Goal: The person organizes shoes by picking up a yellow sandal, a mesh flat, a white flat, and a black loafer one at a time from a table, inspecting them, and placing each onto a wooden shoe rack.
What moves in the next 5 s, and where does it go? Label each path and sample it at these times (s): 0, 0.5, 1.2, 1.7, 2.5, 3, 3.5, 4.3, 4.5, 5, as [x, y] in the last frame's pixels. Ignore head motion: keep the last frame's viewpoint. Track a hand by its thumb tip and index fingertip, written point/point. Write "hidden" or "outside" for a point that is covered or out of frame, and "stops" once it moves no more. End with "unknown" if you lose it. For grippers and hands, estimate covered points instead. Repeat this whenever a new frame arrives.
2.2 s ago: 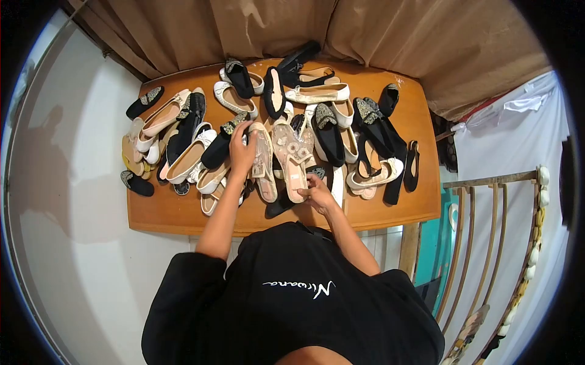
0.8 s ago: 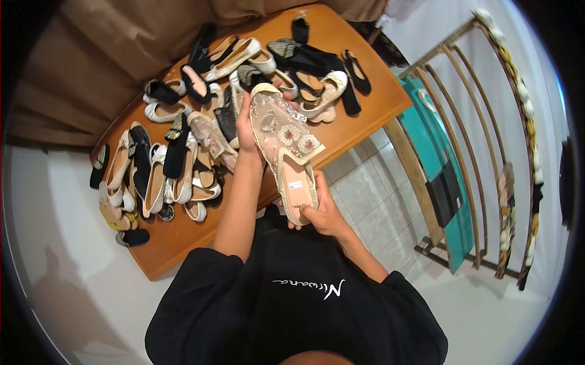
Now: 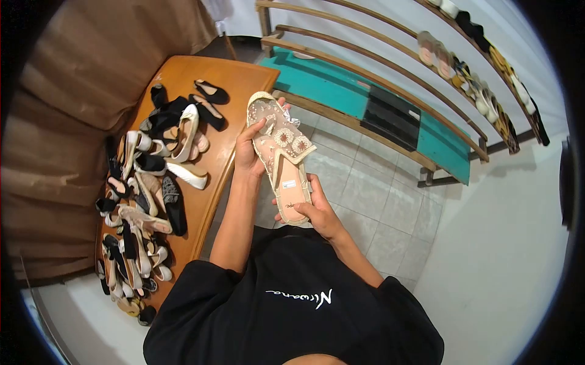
beige floral mesh mule: [282, 155] [331, 135] [370, 81] [373, 65] [405, 48] [403, 47] [412, 39] [408, 36] stops
left hand: [264, 119]/[276, 100] [346, 110]/[334, 89] [377, 60]/[367, 40] [383, 45]/[372, 33] [406, 30]/[403, 24] [405, 28]/[405, 15] [406, 27]/[397, 18] [311, 64]/[301, 56] [276, 96]/[269, 90] [228, 207]/[220, 207]
right hand: [295, 204]/[294, 176] [335, 176]/[340, 153] [360, 104]/[384, 90] [359, 88]/[390, 66] [405, 56]/[412, 46] [405, 52]/[412, 43] [406, 50]/[410, 40] [319, 60]/[310, 48] [290, 94]/[277, 81] [252, 200]/[223, 189]

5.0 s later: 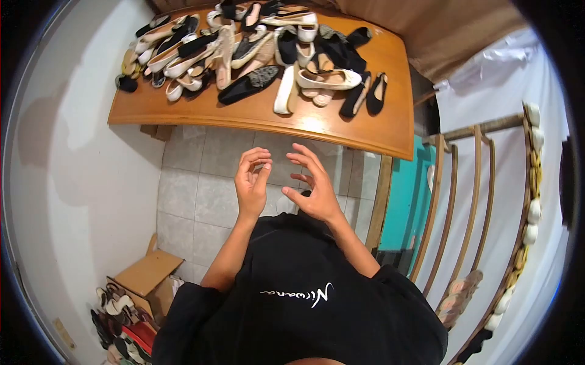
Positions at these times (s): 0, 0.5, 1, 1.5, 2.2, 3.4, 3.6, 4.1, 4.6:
beige floral mesh mule: [224, 57] [224, 57] [224, 57] [228, 59] [216, 30] [236, 30] [237, 33] [237, 37] [231, 36]
left hand: [269, 164]/[267, 155] [207, 108]/[207, 103] [198, 61]/[202, 58] [222, 54]/[223, 52] [202, 12]/[228, 9] [222, 15]/[244, 14] [223, 19]/[245, 19] [233, 24]/[247, 28] [237, 33]/[241, 28]
right hand: [285, 191]/[288, 156] [224, 130]/[225, 105] [223, 73]/[228, 62] [227, 82]/[235, 71] [218, 51]/[215, 50] [231, 46]/[230, 28] [231, 46]/[231, 28] [231, 50]/[231, 33] [248, 39]/[251, 33]

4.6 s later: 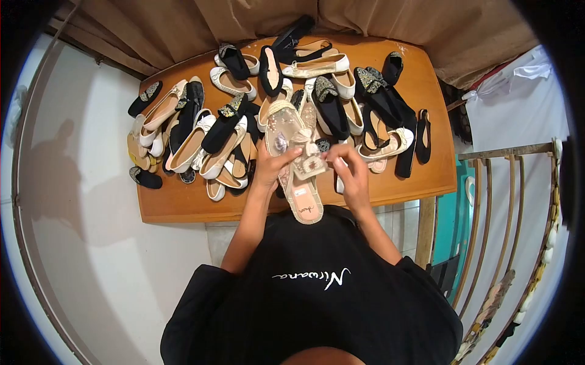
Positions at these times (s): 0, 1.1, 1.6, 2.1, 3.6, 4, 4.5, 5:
beige floral mesh mule: [294, 160] [292, 165] [296, 174] [365, 215] [478, 287] [500, 275] [502, 270] [503, 270]
left hand: [299, 150]/[292, 129] [282, 158]/[283, 131] [286, 116]/[315, 116] [368, 158]/[381, 147] [485, 280]/[491, 270] [505, 269]/[510, 259] [508, 263]/[510, 260] [510, 263]/[513, 259]
right hand: [328, 174]/[327, 162] [293, 171]/[299, 157] [300, 186]/[318, 157] [343, 241]/[378, 213] [453, 300]/[467, 298] [487, 282]/[497, 287] [494, 276]/[501, 279] [495, 275]/[502, 278]

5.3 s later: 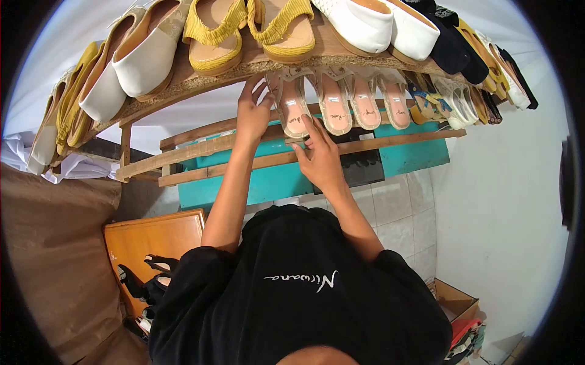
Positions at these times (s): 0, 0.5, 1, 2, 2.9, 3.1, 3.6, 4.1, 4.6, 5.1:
white ballet flat with bow: [187, 357] [187, 357] [187, 357] [187, 357] [187, 357] [187, 357] [186, 357] [194, 364] outside outside
left hand: [274, 94]/[265, 74] [287, 196]/[276, 170] [282, 287]/[269, 271] outside outside outside outside outside outside outside
right hand: [297, 147]/[306, 115] [310, 191]/[324, 158] [293, 281]/[292, 257] outside outside outside outside/[193, 364] outside outside outside

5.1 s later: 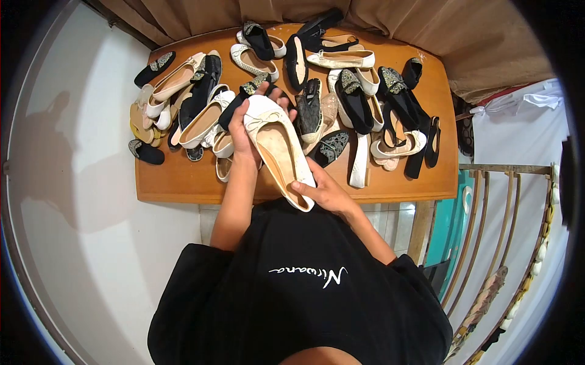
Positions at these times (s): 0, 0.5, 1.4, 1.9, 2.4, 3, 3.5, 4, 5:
white ballet flat with bow: [279, 151] [283, 162] [285, 148] [290, 137] [292, 132] [288, 133] [284, 135] [278, 146] [306, 179]
left hand: [243, 101]/[265, 87] [248, 111]/[253, 116] [243, 95]/[265, 96] [235, 101]/[285, 87] [272, 109]/[311, 108] [252, 104]/[299, 100] [252, 106]/[296, 103] [237, 108]/[286, 104] [279, 129]/[333, 130]
right hand: [291, 184]/[289, 161] [297, 188]/[294, 168] [289, 200]/[308, 143] [305, 178]/[313, 144] [308, 172]/[312, 143] [306, 173]/[307, 144] [301, 175]/[299, 146] [278, 205]/[295, 148] [280, 241]/[324, 198]

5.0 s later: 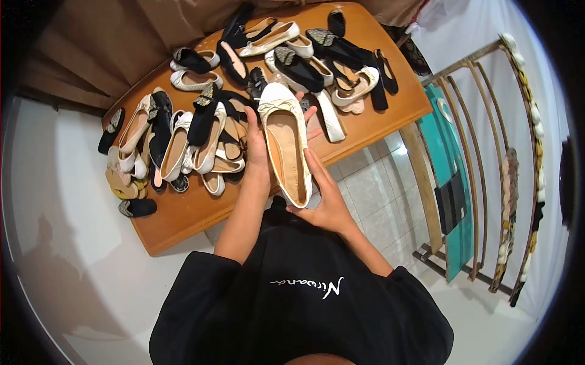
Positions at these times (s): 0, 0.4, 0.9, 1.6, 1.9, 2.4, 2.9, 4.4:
white ballet flat with bow: [285, 144] [403, 206] [455, 263] [487, 219] [504, 182] [517, 162] [515, 149] [520, 138]
left hand: [239, 108]/[286, 90] [364, 138]/[393, 138] [447, 214]/[453, 218] [478, 190]/[478, 201] [494, 159]/[494, 170] [509, 145]/[507, 145] [513, 135]/[513, 131] [471, 129]/[466, 113]
right hand: [290, 208]/[308, 147] [356, 244]/[392, 199] [404, 276]/[440, 259] [445, 232]/[468, 223] [467, 192]/[486, 188] [494, 169]/[507, 169] [501, 153]/[512, 154] [477, 127]/[480, 116]

